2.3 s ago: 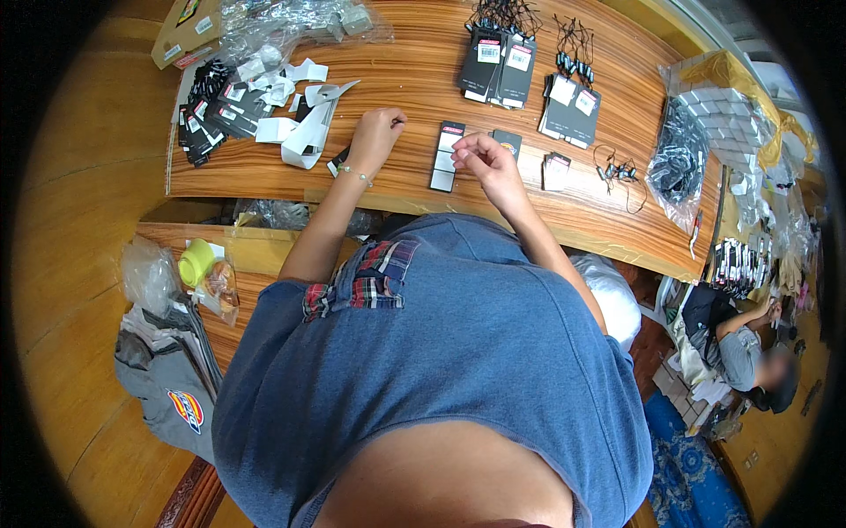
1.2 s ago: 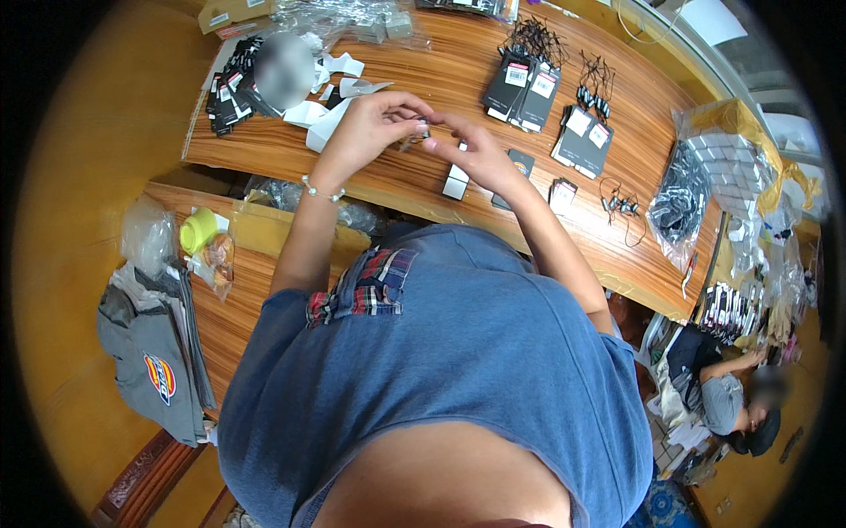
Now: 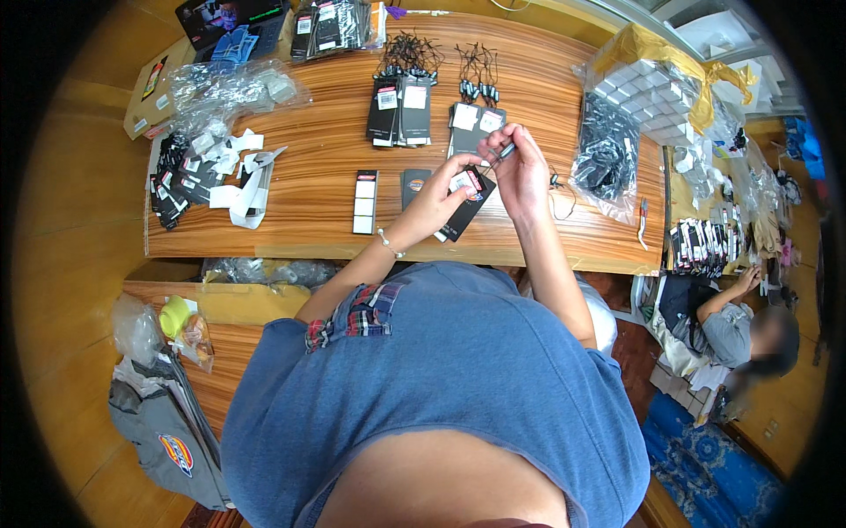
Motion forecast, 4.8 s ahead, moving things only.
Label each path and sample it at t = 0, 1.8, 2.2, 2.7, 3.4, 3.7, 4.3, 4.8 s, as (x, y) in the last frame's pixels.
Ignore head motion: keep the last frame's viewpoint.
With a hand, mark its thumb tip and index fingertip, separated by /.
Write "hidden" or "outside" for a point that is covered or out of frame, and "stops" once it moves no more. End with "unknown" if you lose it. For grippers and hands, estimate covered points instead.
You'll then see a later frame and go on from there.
black hang tag set with cord: (465, 203) (466, 128) stops
black logo hang tag: (414, 186) (414, 186) (414, 186) (414, 186) (409, 211) (428, 214) (449, 216) (459, 211)
small barcode tag: (469, 195) (469, 195) (469, 195) (467, 196) (453, 205) (440, 207) (460, 210) (461, 201)
left hand: (472, 189)/(479, 161) (465, 158)/(458, 146) (429, 199)/(425, 185) (416, 202)/(411, 168) (411, 195)/(414, 178) (430, 201)/(434, 183) (453, 211)/(459, 185) (455, 200)/(459, 178)
right hand: (521, 127)/(508, 130) (485, 54)/(481, 62) (484, 54)/(485, 59) (473, 182)/(480, 176) (451, 201)/(455, 194) (444, 202)/(447, 193) (465, 206)/(469, 203) (522, 193)/(527, 193)

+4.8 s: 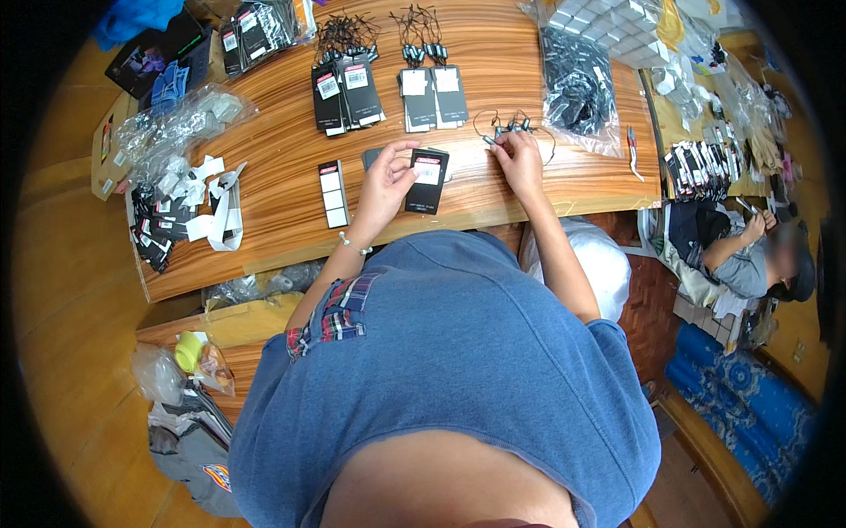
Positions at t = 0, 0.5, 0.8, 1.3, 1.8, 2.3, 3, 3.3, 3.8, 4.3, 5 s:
black logo hang tag: (426, 182) (475, 162) (508, 155) (473, 171) (420, 119) (422, 117) (431, 112) (426, 111) (408, 133) (397, 143) (406, 167)
small barcode tag: (427, 170) (482, 162) (509, 155) (479, 161) (419, 113) (417, 111) (410, 121) (407, 125) (403, 132) hidden hidden
black cord with plastic seal: (493, 140) (511, 126) (518, 131) (514, 118) (482, 134) hidden hidden hidden hidden (423, 124) (406, 132)
left hand: (421, 170)/(419, 147) (472, 156)/(481, 147) (500, 148)/(512, 144) (467, 156)/(475, 146) (411, 118)/(407, 100) (413, 114)/(408, 97) (418, 122)/(425, 104) (407, 126)/(415, 108) (399, 132)/(403, 117) (386, 146)/(396, 133) (385, 163)/(396, 151)
right hand: (496, 146)/(501, 145) (518, 134)/(524, 131) (526, 139)/(527, 132) (549, 125)/(548, 103) (469, 109)/(462, 115) (438, 108)/(439, 118) (446, 107)/(445, 121) (436, 111)/(442, 110) (423, 119)/(425, 111) (421, 100)/(413, 103) (410, 90)/(408, 94)

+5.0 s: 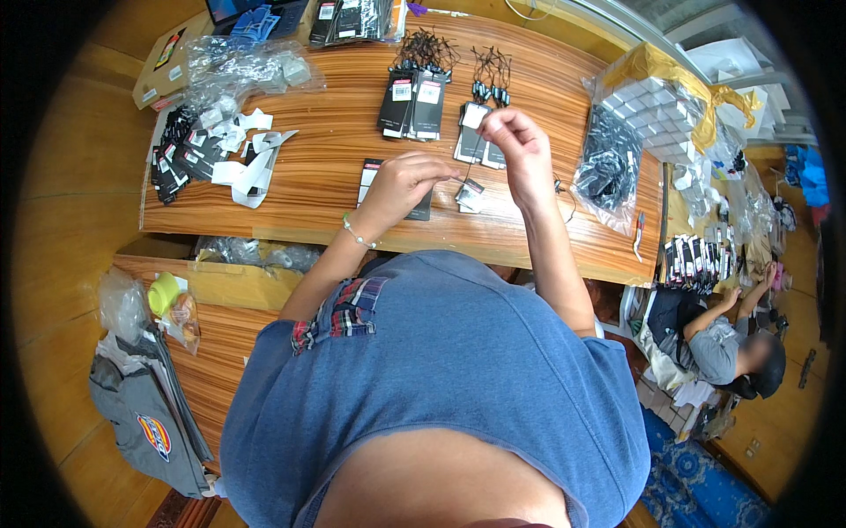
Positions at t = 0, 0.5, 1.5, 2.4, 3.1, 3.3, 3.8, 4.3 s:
black logo hang tag: (464, 185) (463, 188) (460, 180) (460, 192) (430, 200) (430, 189) (452, 201) (446, 177)
black cord with plastic seal: (475, 156) (465, 166) hidden (471, 171) (467, 170) (466, 169) (462, 169) hidden
narrow tag with white labels: (369, 182) (369, 191) (434, 149) (443, 150) (408, 127) (410, 124) (449, 139) (450, 140)
left hand: (440, 176)/(453, 169) (368, 182)/(369, 152) (431, 153)/(432, 135) (445, 157)/(455, 146) (439, 164)/(453, 157) (433, 152)/(446, 147) (436, 145)/(452, 138) (450, 143)/(459, 136)
right hand: (491, 122)/(487, 124) (499, 129)/(491, 126) (454, 146)/(464, 130) (466, 144)/(474, 126) (462, 147)/(458, 142) (465, 145)/(463, 133) (464, 143)/(471, 126) (469, 145)/(470, 136)

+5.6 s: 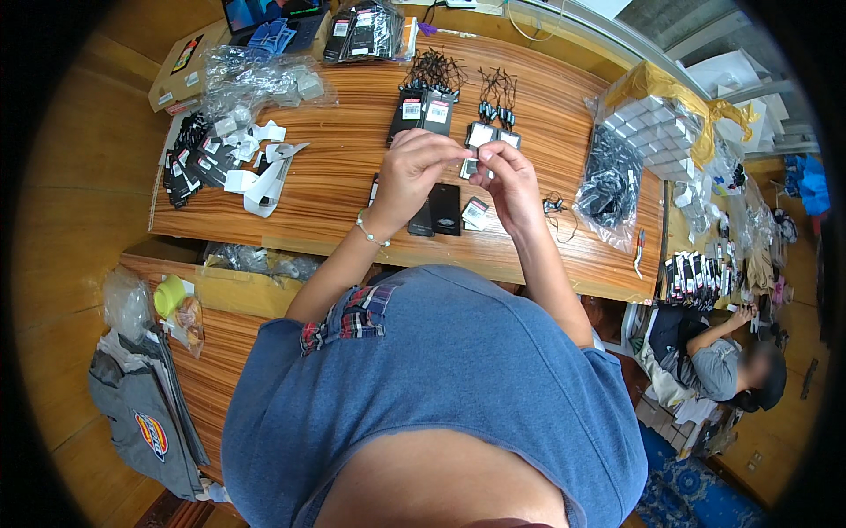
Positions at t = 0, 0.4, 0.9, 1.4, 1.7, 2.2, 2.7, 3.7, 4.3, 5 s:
black logo hang tag: (446, 209) (466, 185) (486, 216) (458, 187) (455, 186) (461, 177) (466, 195) (444, 194) (451, 199) (461, 181)
black cord with plastic seal: hidden (490, 151) (484, 169) (495, 142) (515, 142) (459, 158) (463, 167) (468, 174) (475, 172) (502, 145)
left hand: (452, 158)/(465, 155) (447, 160)/(455, 155) (453, 176)/(453, 172) (465, 178)/(465, 155) (465, 178)/(456, 168) (458, 167)/(449, 151) (457, 173)/(454, 159) (461, 179)/(460, 170) (464, 173)/(464, 160) (487, 198)/(483, 148)
right hand: (485, 152)/(479, 153) (530, 131)/(521, 136) (529, 139)/(514, 141) (521, 126)/(510, 125) (552, 125)/(540, 125) (479, 163)/(482, 163) (477, 168)/(481, 173) (478, 170)/(475, 171) (472, 181)/(470, 170) (491, 158)/(490, 154)

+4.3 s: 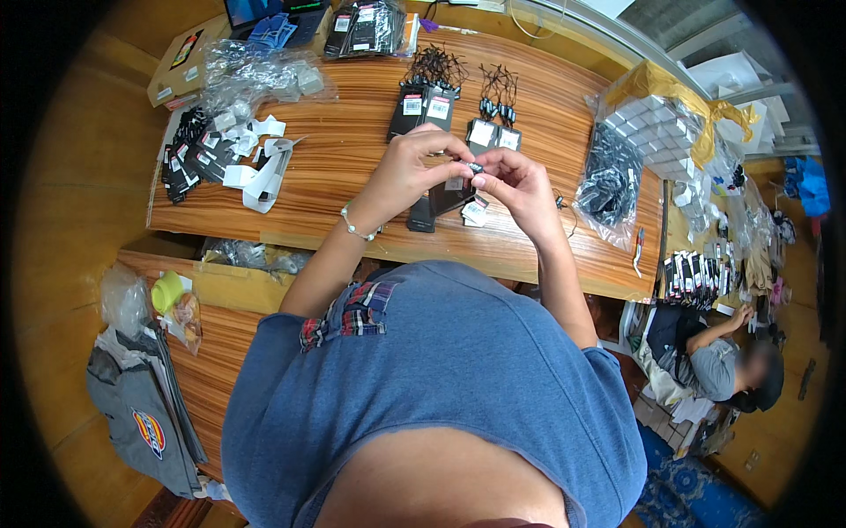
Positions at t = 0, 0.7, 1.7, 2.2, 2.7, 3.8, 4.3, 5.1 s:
black logo hang tag: (452, 194) (462, 176) (468, 200) (491, 159) (504, 156) stops
small barcode tag: (455, 183) (464, 170) (474, 184) (492, 143) (505, 142) stops
black cord with plastic seal: (476, 168) (503, 141) (517, 157) (525, 106) (518, 106) (509, 114) stops
left hand: (465, 169)/(465, 156) (488, 194)/(484, 144) (494, 202)/(488, 177) (510, 152)/(501, 134) (510, 142)/(505, 128) (378, 198)/(378, 164) (379, 200)/(382, 166) (426, 204)/(426, 183)
right hand: (472, 176)/(471, 166) (492, 154)/(491, 150) (604, 119)/(579, 122) (584, 54)/(568, 59) (550, 45)/(538, 55) (474, 193)/(475, 178) (477, 209)/(484, 196) (462, 211)/(464, 196)

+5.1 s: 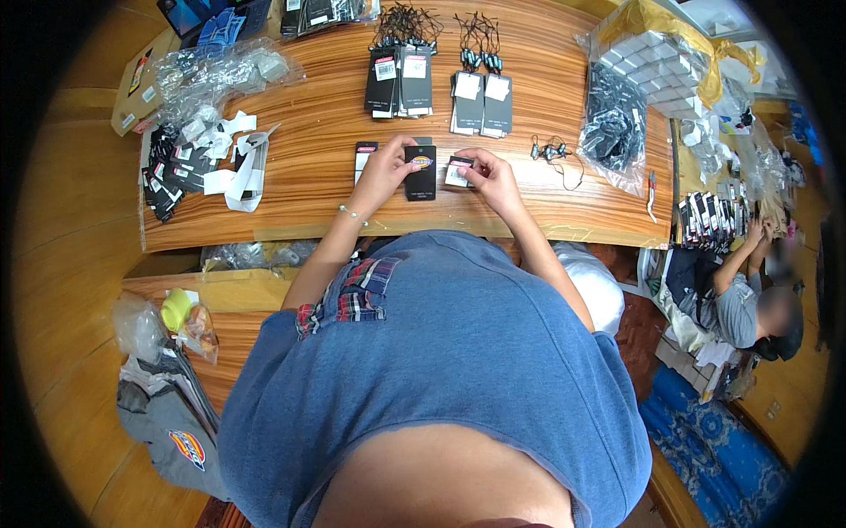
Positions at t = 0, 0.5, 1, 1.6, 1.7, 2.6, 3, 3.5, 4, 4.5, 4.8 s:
black logo hang tag: (420, 173) (459, 187) (465, 187) (465, 188) (463, 190) (519, 164) (505, 175) (478, 156) (480, 132) (485, 133) (492, 127)
small barcode tag: (459, 172) (467, 175) (466, 172) (466, 172) (464, 173) (495, 171) (511, 171) (482, 146) (482, 125) (487, 128) hidden
black cord with plastic seal: hidden hidden hidden (558, 160) (556, 161) (584, 139) (547, 149) (507, 115) hidden hidden hidden
left hand: (419, 170)/(415, 148) (455, 167)/(458, 150) (465, 170)/(469, 148) (463, 173)/(469, 152) (462, 173)/(466, 153) (517, 160)/(528, 156) (512, 166)/(519, 160) (477, 142)/(483, 129) (472, 123)/(473, 107) (485, 129)/(490, 112) (488, 134)/(493, 118)
right hand: (459, 172)/(458, 156) (474, 168)/(472, 150) (482, 169)/(481, 157) (556, 175)/(560, 175) (553, 170)/(558, 167) (586, 144)/(584, 141) (580, 152)/(569, 141) (562, 123)/(555, 119) (493, 136)/(494, 148) (500, 130)/(494, 142) (505, 129)/(499, 143)

